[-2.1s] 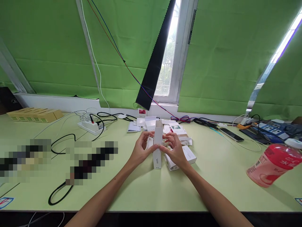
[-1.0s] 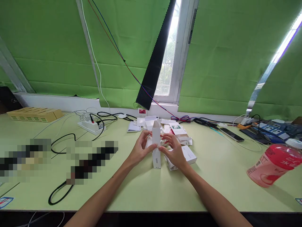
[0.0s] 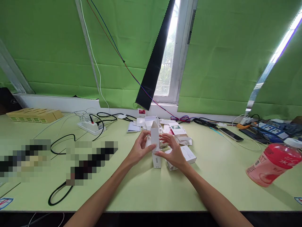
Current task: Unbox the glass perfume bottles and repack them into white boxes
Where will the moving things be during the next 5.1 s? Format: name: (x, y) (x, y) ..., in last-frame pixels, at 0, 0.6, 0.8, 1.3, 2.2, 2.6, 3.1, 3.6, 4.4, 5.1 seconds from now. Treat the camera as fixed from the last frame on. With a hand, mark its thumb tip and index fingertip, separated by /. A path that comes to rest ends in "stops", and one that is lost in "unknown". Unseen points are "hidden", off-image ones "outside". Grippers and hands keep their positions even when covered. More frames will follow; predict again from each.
white box with yellow flower picture: (156, 146) (156, 146) (156, 146) (158, 146) (161, 149) (160, 149) (160, 149) (159, 150) (159, 151) (160, 153)
left hand: (156, 144)/(153, 136) (157, 144)/(152, 137) (157, 144)/(152, 137) (158, 146)/(153, 138) (162, 151)/(156, 141) (161, 151)/(156, 141) (161, 150)/(154, 129) (161, 149)/(156, 129) (160, 150)/(157, 131) (161, 149)/(157, 136)
right hand: (155, 153)/(161, 135) (155, 153)/(161, 135) (155, 153)/(161, 135) (156, 151)/(161, 134) (163, 145)/(167, 129) (162, 145)/(167, 129) (161, 147)/(166, 130) (160, 147)/(166, 130) (160, 148)/(165, 131) (159, 146)/(162, 132)

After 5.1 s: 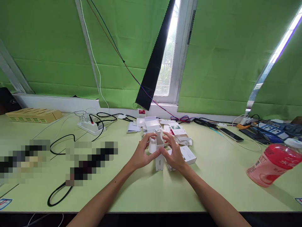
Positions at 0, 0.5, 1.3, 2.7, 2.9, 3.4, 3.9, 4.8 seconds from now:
left hand: (161, 150)/(158, 137) (161, 149)/(157, 140) (161, 150)/(162, 141) (162, 151)/(162, 143) (162, 151)/(162, 144) (162, 151)/(161, 146) (162, 151)/(161, 147) (161, 150)/(159, 150)
right hand: (160, 147)/(162, 132) (160, 147)/(162, 133) (161, 146)/(162, 133) (167, 144)/(164, 138) (168, 143)/(165, 139) (168, 143)/(164, 145) (168, 145)/(163, 147) (167, 146)/(164, 149)

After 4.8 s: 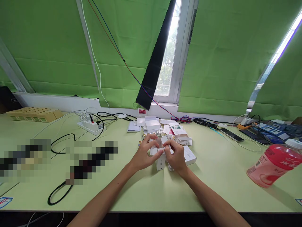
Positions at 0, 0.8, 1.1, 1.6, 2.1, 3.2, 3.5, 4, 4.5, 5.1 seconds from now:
white box with yellow flower picture: (161, 154) (161, 154) (161, 154) (161, 153) (162, 150) (159, 143) (161, 141) (160, 142) (161, 142) (160, 139)
left hand: (161, 150)/(159, 150) (161, 150)/(159, 151) (162, 152)/(159, 150) (164, 154)/(160, 150) (162, 152)/(159, 148) (154, 140)/(151, 138) (156, 142)/(154, 137) (155, 140)/(155, 136) (154, 140)/(156, 137) (153, 138)/(154, 136)
right hand: (167, 146)/(164, 148) (167, 146)/(164, 149) (167, 146)/(164, 149) (168, 143)/(164, 144) (171, 138)/(168, 136) (157, 150)/(157, 137) (159, 146)/(160, 139) (167, 139)/(165, 135) (169, 138)/(168, 134) (155, 150)/(165, 129)

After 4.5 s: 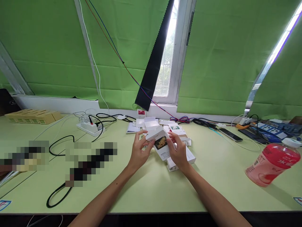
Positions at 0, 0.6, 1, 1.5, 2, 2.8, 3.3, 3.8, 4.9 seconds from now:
white box with yellow flower picture: (160, 143) (160, 140) (160, 140) (163, 137) (180, 149) (176, 154) (174, 155) (173, 153) (177, 153)
left hand: (153, 141)/(155, 138) (152, 139)/(153, 137) (154, 140)/(155, 140) (155, 144)/(157, 142) (153, 144)/(157, 144) (153, 144)/(156, 147) (153, 145)/(156, 149) (151, 141)/(152, 143) (131, 151)/(125, 150)
right hand: (168, 138)/(167, 134) (154, 151)/(164, 130) (156, 147)/(165, 129) (162, 147)/(164, 127) (187, 160)/(173, 141) (187, 163)/(170, 147) (186, 162)/(170, 148) (181, 169)/(168, 142) (156, 175)/(150, 158)

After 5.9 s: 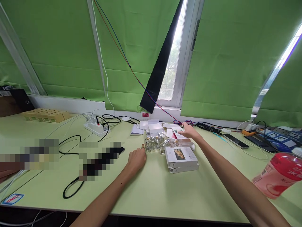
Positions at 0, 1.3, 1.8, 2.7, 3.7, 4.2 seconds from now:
white box with green and white flower picture: (182, 133) (182, 123) (154, 137) (167, 134) (158, 136) (157, 136)
left hand: (143, 153)/(143, 156) (144, 154)/(144, 158) (146, 147)/(145, 152) (158, 159)/(156, 138) (154, 148)/(150, 132) (153, 147)/(151, 133)
right hand: (178, 132)/(181, 126) (179, 125)/(186, 116) (150, 143)/(163, 124) (160, 143)/(175, 127) (165, 141)/(162, 131) (157, 153)/(161, 130)

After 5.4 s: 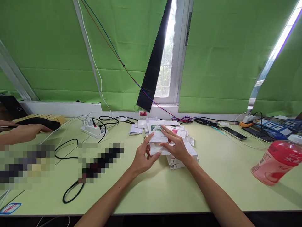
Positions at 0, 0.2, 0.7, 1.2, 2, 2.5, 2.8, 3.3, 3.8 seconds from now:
left hand: (159, 152)/(153, 133) (160, 153)/(153, 134) (156, 147)/(153, 136) (152, 144)/(151, 135) (152, 143)/(147, 147) (152, 144)/(150, 145) (151, 143)/(150, 145) (151, 144)/(151, 145) (150, 144)/(150, 147)
right hand: (160, 142)/(159, 129) (160, 142)/(159, 129) (162, 142)/(158, 131) (157, 149)/(156, 132) (158, 146)/(158, 130) stops

